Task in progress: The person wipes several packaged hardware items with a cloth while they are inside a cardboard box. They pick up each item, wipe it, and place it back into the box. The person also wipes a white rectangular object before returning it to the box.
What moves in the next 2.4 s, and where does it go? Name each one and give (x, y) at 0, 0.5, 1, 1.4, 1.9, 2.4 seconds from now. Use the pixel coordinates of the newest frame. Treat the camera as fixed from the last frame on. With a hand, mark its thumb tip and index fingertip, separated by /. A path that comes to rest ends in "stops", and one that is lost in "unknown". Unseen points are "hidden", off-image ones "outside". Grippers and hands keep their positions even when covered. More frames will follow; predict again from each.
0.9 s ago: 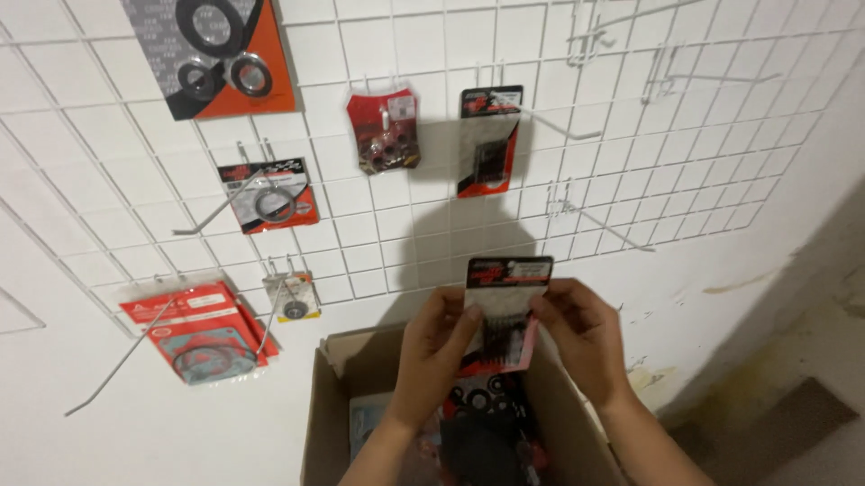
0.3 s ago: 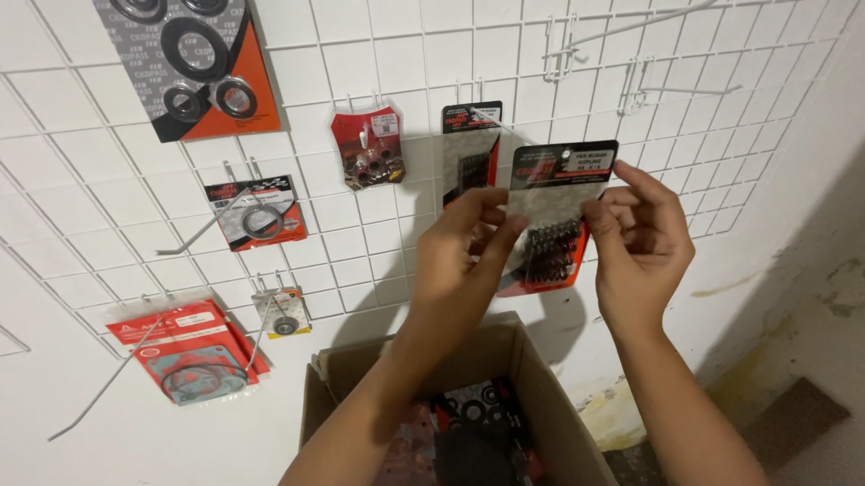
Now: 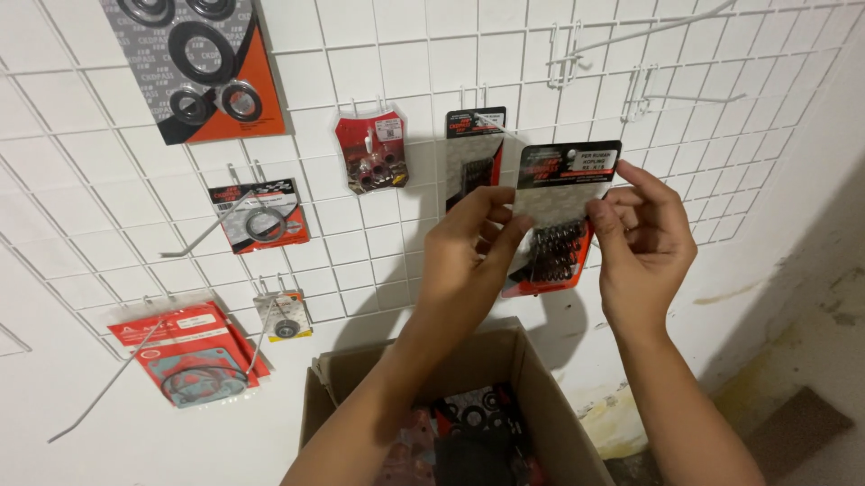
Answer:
black and red pack of springs: (560, 217) (560, 221) (530, 210) (494, 174) (481, 159) (480, 162)
left hand: (532, 217)/(518, 197) (529, 219)/(522, 202) (505, 207)/(499, 202) (475, 171)/(470, 169) (464, 154)/(457, 149) (459, 169)/(457, 165)
right hand: (597, 200)/(629, 166) (598, 196)/(628, 162) (560, 192)/(580, 167) (522, 161)/(533, 139) (511, 150)/(516, 130) (502, 164)/(508, 146)

